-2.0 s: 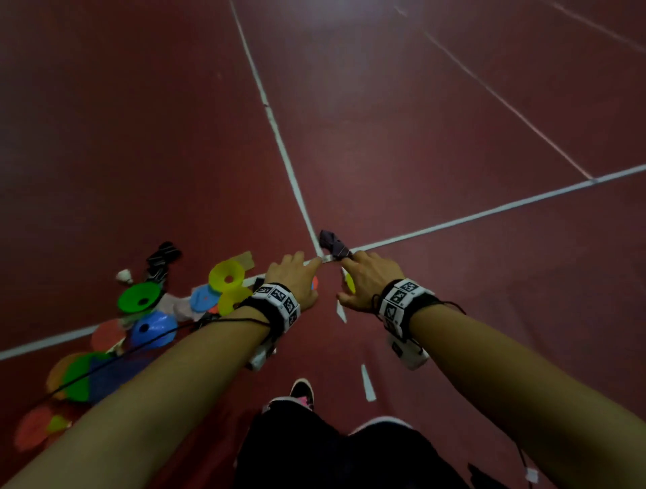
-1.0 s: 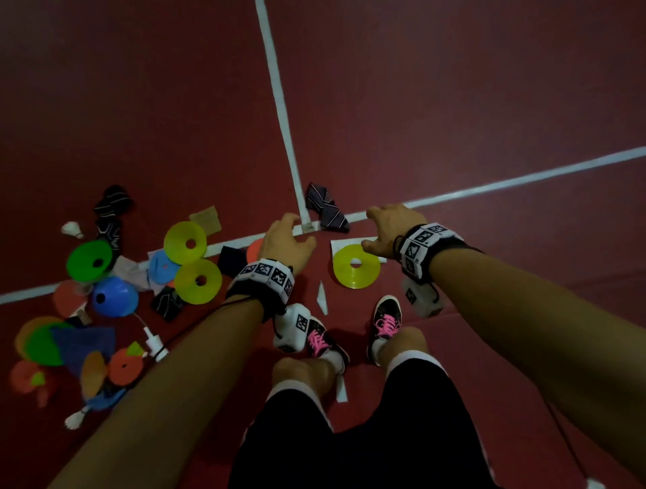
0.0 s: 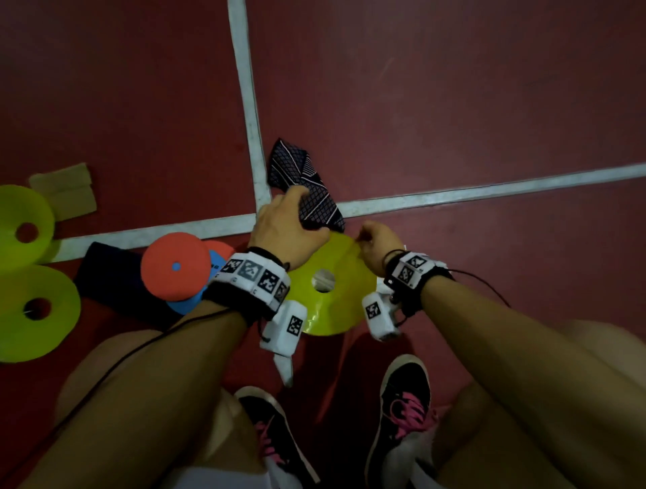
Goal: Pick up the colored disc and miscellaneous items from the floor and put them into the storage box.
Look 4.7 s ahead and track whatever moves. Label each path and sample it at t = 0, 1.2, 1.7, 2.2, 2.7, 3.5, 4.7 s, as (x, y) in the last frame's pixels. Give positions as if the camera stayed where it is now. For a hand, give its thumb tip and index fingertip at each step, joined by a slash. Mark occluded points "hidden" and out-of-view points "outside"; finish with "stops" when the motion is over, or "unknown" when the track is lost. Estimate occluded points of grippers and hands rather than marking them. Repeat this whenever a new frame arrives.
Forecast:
yellow disc cone: (329, 284) (255, 192) (235, 198) (247, 181) hidden hidden hidden
white fabric sleeve: hidden (357, 270) (290, 220) (284, 254) hidden hidden hidden
dark striped patterned sleeve: (306, 184) (306, 184) (306, 184) (304, 216) hidden hidden hidden
left hand: (330, 227)/(309, 192) (281, 222)/(238, 157) (261, 227)/(218, 165) (269, 213)/(230, 146) unknown
right hand: (366, 246)/(353, 244) (352, 281)/(350, 251) (301, 242)/(303, 233) (302, 262)/(311, 252) unknown

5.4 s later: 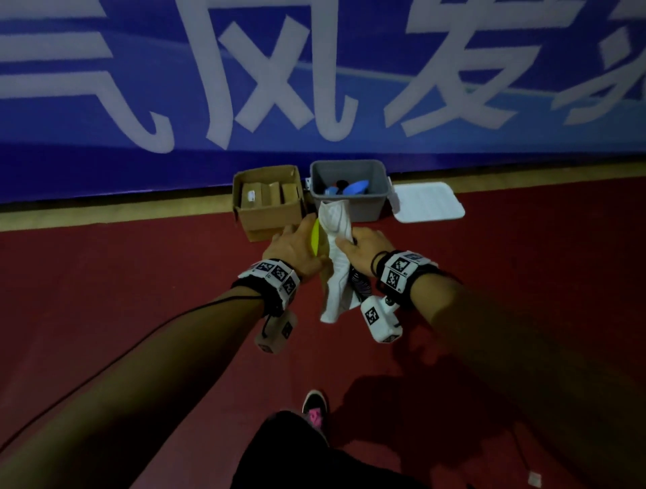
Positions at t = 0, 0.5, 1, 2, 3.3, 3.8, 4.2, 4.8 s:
yellow disc cone: (315, 237) (326, 132) (338, 98) hidden hidden hidden hidden hidden
white fabric sleeve: (336, 259) (347, 144) (371, 91) hidden hidden hidden hidden hidden
dark striped patterned sleeve: (360, 284) (363, 128) (378, 77) hidden hidden hidden hidden hidden
left hand: (329, 258)/(312, 216) (329, 132)/(326, 127) (343, 75)/(332, 85) (392, 78)/(388, 83) outside outside unknown
right hand: (337, 239)/(347, 251) (350, 131)/(353, 141) (375, 79)/(377, 86) (404, 80)/(410, 87) outside outside unknown

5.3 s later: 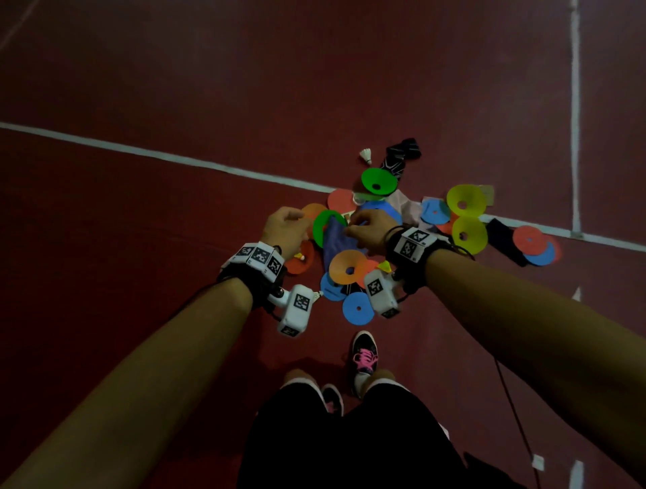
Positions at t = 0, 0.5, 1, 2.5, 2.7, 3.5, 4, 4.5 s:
orange disc cone: (348, 267) (348, 267) (348, 267) (321, 236) (321, 234) (331, 211) (436, 155) outside
flat blue disc with lettering: (333, 288) (333, 288) (333, 288) (333, 288) (328, 280) (357, 227) (477, 213) hidden
left hand: (310, 220)/(306, 218) (307, 233)/(306, 232) (325, 245)/(323, 243) (319, 241)/(310, 224) (320, 239)/(310, 222) (330, 211)/(316, 191) (444, 149)/(433, 98) unknown
right hand: (345, 226)/(350, 230) (342, 252)/(343, 255) (344, 263)/(349, 270) (334, 291)/(339, 270) (331, 282)/(337, 278) (362, 228)/(364, 223) (487, 214)/(489, 222) unknown

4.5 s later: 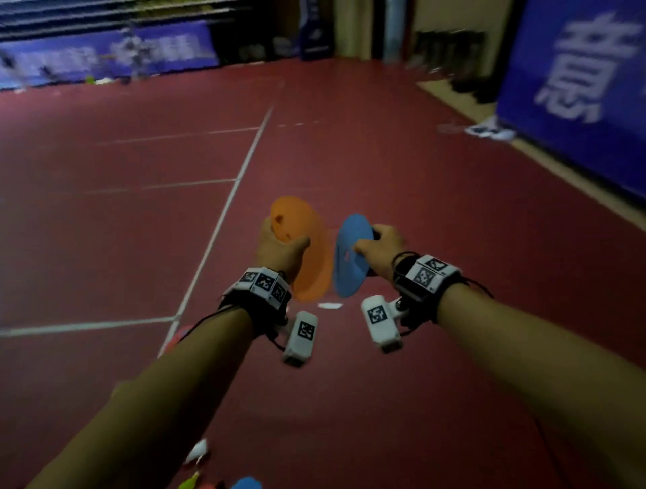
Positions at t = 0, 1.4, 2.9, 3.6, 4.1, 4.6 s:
orange disc cone: (302, 247) outside outside hidden hidden hidden
flat blue disc with lettering: (352, 255) outside outside hidden hidden hidden
left hand: (307, 238)/(277, 220) outside unknown
right hand: (356, 248)/(362, 248) outside outside outside outside (560, 383)/(559, 389)

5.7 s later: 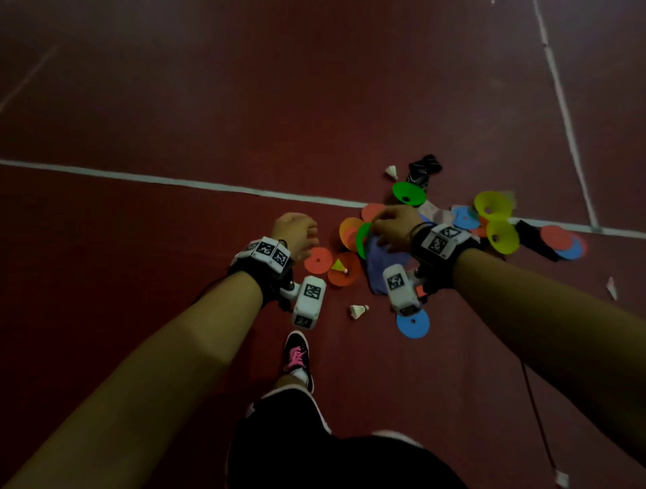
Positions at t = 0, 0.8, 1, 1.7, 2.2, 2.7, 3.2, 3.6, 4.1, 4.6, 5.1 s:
red-orange disc cone: (343, 270) (343, 270) (343, 270) (343, 257) (361, 264) (366, 265) (378, 259) (392, 257) (381, 253) (380, 249) (485, 235)
yellow shuttlecock: (339, 266) (339, 266) (339, 266) (343, 256) (358, 262) (364, 262) (376, 259) (390, 258) (380, 254) (380, 247) (478, 247)
white feather shuttlecock: (358, 312) (358, 312) (358, 312) (358, 312) (358, 312) (369, 307) (380, 302) hidden hidden hidden hidden
yellow shuttlecock: (426, 272) (426, 272) (426, 272) (426, 272) (426, 272) (426, 272) (426, 272) (426, 272) (420, 269) (416, 235) (544, 225)
left hand: (312, 224)/(314, 219) (333, 246)/(334, 242) (336, 246)/(336, 243) (341, 239)/(335, 232) (349, 249)/(350, 241) (352, 252)/(358, 249) (363, 253)/(372, 246) (380, 256)/(385, 247) (370, 252)/(375, 244) (369, 236)/(382, 224) (485, 193)/(490, 186)
right hand: (373, 229)/(372, 234) (350, 270)/(350, 272) (348, 272)/(349, 272) (360, 261)/(355, 256) (382, 256)/(375, 261) (354, 301)/(361, 302) (385, 294)/(388, 295) (406, 280)/(413, 275) (407, 277)/(414, 269) (408, 239)/(413, 234) (507, 234)/(556, 213)

